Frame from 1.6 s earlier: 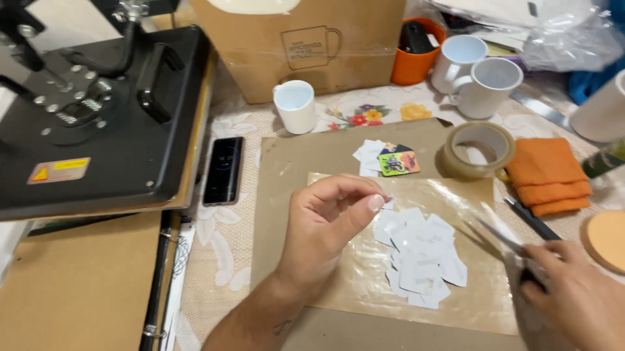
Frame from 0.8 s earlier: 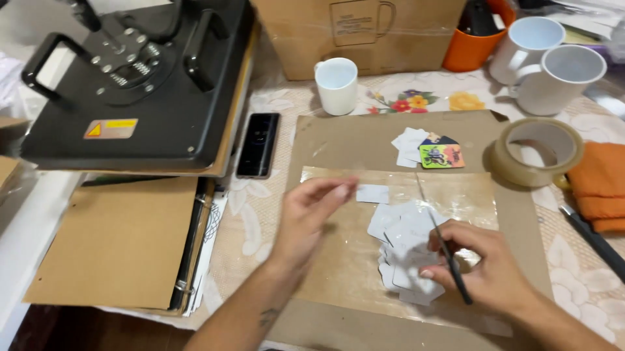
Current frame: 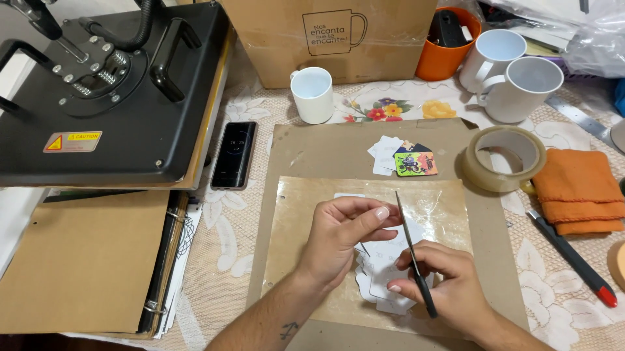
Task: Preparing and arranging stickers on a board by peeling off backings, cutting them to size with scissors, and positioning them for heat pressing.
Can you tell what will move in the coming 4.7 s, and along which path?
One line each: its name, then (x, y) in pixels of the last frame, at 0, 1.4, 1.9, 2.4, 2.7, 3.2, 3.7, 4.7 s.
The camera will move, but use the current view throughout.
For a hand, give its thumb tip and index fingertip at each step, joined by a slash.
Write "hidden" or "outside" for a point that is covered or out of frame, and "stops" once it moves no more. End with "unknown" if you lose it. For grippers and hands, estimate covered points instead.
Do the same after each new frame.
black-handled scissors: (414, 261) (505, 262) (511, 261) stops
green and pink sticker with white back: (416, 164) (416, 164) (416, 164) (416, 164) (410, 163) (412, 144) (410, 113) (452, 129)
dark sticker with white back: (413, 148) (413, 148) (413, 148) (413, 148) (413, 148) (405, 143) (394, 128) (439, 154)
left hand: (386, 212)/(391, 210) (379, 219)/(367, 176) (382, 240)/(368, 197) (345, 216)/(321, 176) (341, 210)/(316, 172) (336, 208)/(310, 169) (397, 161)/(344, 104) (410, 161)/(386, 97)
right hand: (388, 286)/(400, 271) (518, 285)/(521, 252) (397, 241)/(393, 240) (429, 172)/(421, 132) (419, 181)/(412, 136) (426, 147)/(416, 119) (429, 126)/(439, 87) (435, 161)/(438, 166)

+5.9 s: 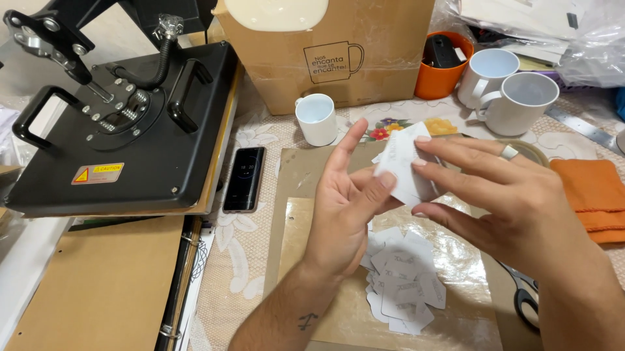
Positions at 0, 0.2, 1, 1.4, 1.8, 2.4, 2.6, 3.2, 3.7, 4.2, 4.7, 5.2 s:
green and pink sticker with white back: (413, 154) (415, 156) (411, 158) (419, 154) (392, 136) (435, 169) (441, 178) (434, 155) (432, 156) (425, 156) (427, 160) (447, 166)
dark sticker with white back: (398, 175) (405, 173) (409, 177) (403, 180) (378, 164) (407, 188) (423, 203) (405, 181) (404, 183) (399, 183) (403, 190) (427, 175)
left hand: (389, 176)/(362, 122) (412, 196)/(362, 119) (411, 197)/(355, 125) (397, 191)/(346, 124) (368, 170)/(324, 115) (388, 193)/(403, 170) (393, 203)/(418, 190) (393, 189)/(344, 121) (398, 195)/(348, 130) (389, 202)/(333, 159) (397, 211)/(346, 164) (403, 229)/(360, 191)
right hand: (415, 208)/(420, 168) (420, 205)/(426, 168) (423, 196)/(417, 163) (455, 167)/(438, 157) (465, 195)/(455, 183) (448, 180)/(458, 162) (437, 191)/(435, 165) (435, 197)/(439, 201) (425, 196)/(428, 199) (422, 201)/(409, 198) (424, 197)/(413, 197) (423, 201)/(419, 205)

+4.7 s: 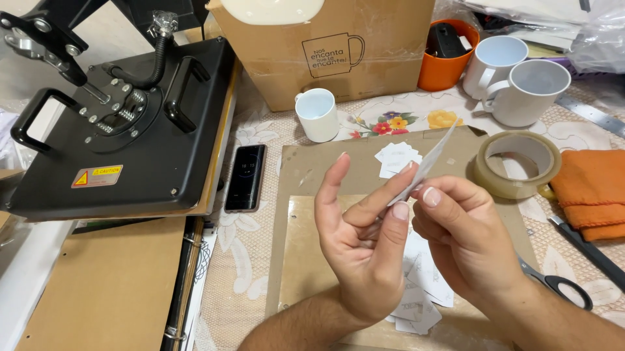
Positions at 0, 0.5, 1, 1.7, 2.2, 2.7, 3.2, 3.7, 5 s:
roll of clear packing tape: (517, 165) (517, 165) (517, 165) (517, 165) (517, 165) (517, 165) (517, 165) (517, 165) (511, 144)
green and pink sticker with white back: (433, 158) (452, 165) (427, 141) (441, 146) (464, 140) (464, 135) (431, 214) (429, 219) (444, 221)
dark sticker with white back: (407, 189) (432, 174) (401, 169) (431, 170) (450, 187) (411, 309) hidden hidden hidden
left hand: (401, 210)/(346, 162) (407, 228)/(362, 191) (384, 180)/(338, 126) (401, 168)/(397, 160) (419, 192)/(430, 193) (405, 304)/(406, 296) (331, 146)/(302, 118) (334, 124)/(315, 86) (401, 164)/(426, 125)
right hand: (429, 194)/(418, 194) (429, 199)/(424, 203) (449, 156)/(445, 144) (455, 148)/(446, 149) (483, 121)/(476, 130) (476, 118)/(480, 106) (423, 209)/(416, 198) (423, 219)/(410, 202) (483, 195)/(490, 183)

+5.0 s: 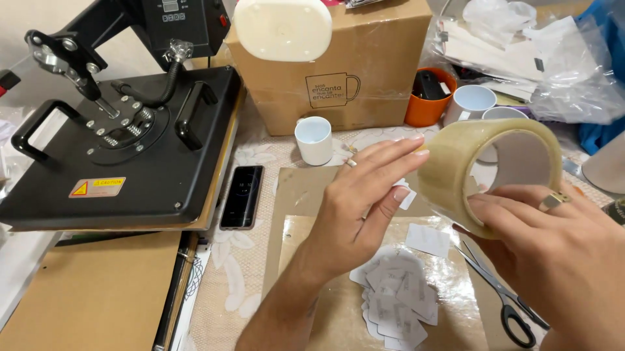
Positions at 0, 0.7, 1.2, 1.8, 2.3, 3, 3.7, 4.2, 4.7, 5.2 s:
black-handled scissors: (500, 291) (500, 291) (500, 291) (500, 291) (500, 291) (522, 310) (493, 250) (487, 243) (491, 235) (491, 228)
roll of clear packing tape: (490, 175) (527, 183) (512, 193) (437, 213) (415, 235) (415, 253) (409, 245) stops
left hand: (404, 187)/(424, 156) (427, 198)/(437, 183) (426, 205)/(441, 193) (379, 167)/(387, 177) (410, 173)/(421, 182) (418, 191)/(435, 213) (430, 168)/(453, 186) (435, 167)/(457, 184) (431, 163)/(454, 175) (414, 197)/(471, 169)
right hand: (468, 219)/(474, 208) (493, 215)/(483, 208) (489, 224)/(476, 215) (418, 271)/(455, 257) (392, 221)/(414, 234) (532, 335)/(529, 301) (507, 280)/(501, 238) (506, 271)/(496, 229) (505, 259)/(501, 225) (508, 245)/(512, 212)

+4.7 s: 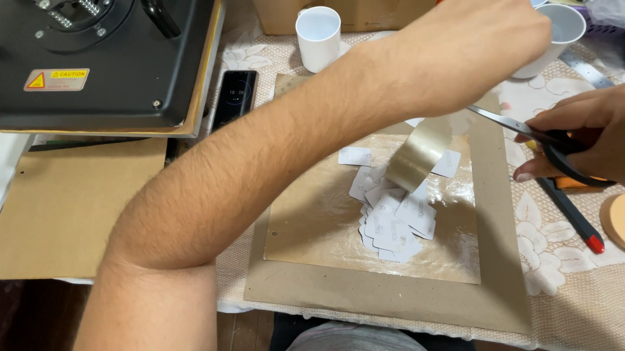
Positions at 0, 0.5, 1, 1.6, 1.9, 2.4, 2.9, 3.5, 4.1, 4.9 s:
black-handled scissors: (529, 132) (529, 125) (567, 133) (514, 133) (514, 133) (504, 130) (499, 128) (504, 127) (502, 128) (504, 132)
left hand: (464, 54)/(492, 67) (432, 100)/(512, 62) (453, 101)/(519, 10) (448, 85)/(536, 5) (447, 81)/(536, 2) (288, 37)/(222, 13) (301, 37)/(238, 23) (302, 34)/(235, 26) (317, 41)/(308, 45) (317, 37)/(296, 47)
right hand: (516, 174)/(521, 138) (522, 159)/(536, 124) (553, 165)/(568, 133) (495, 176)/(507, 145) (499, 177)/(510, 150) (493, 171)/(503, 141) (495, 171)/(504, 143) (500, 170)/(509, 142) (494, 169)/(504, 141) (494, 175)/(504, 144)

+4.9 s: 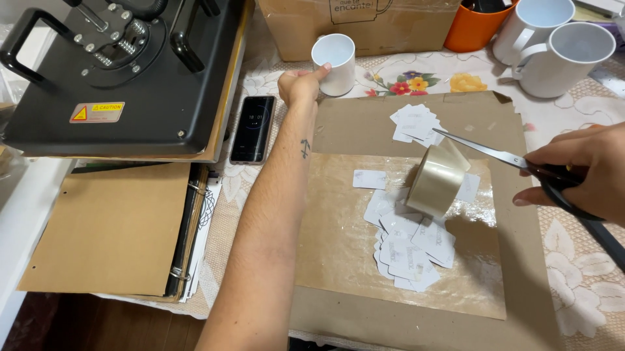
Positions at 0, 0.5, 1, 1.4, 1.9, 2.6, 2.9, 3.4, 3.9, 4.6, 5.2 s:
black-handled scissors: (521, 163) (526, 162) (572, 152) (527, 176) (527, 171) (529, 169) (530, 165) (542, 181) (516, 175) (518, 171) (547, 171)
left hand: (330, 64)/(310, 74) (465, 165)/(471, 148) (475, 154)/(467, 151) (478, 144)/(472, 146) (477, 144)/(472, 146) (484, 134)/(500, 111) (455, 148)/(516, 86) (462, 153)/(496, 78) (457, 149)/(503, 83) (451, 151)/(499, 59) (445, 151)/(492, 66)
right hand: (515, 204)/(525, 172) (525, 186)/(535, 167) (563, 199)/(591, 155) (514, 217)/(526, 188) (513, 208)/(525, 181) (528, 209)/(533, 177) (524, 189)/(537, 169) (533, 224)/(547, 187) (507, 212)/(520, 185) (511, 201)/(524, 176) (538, 201)/(557, 176)

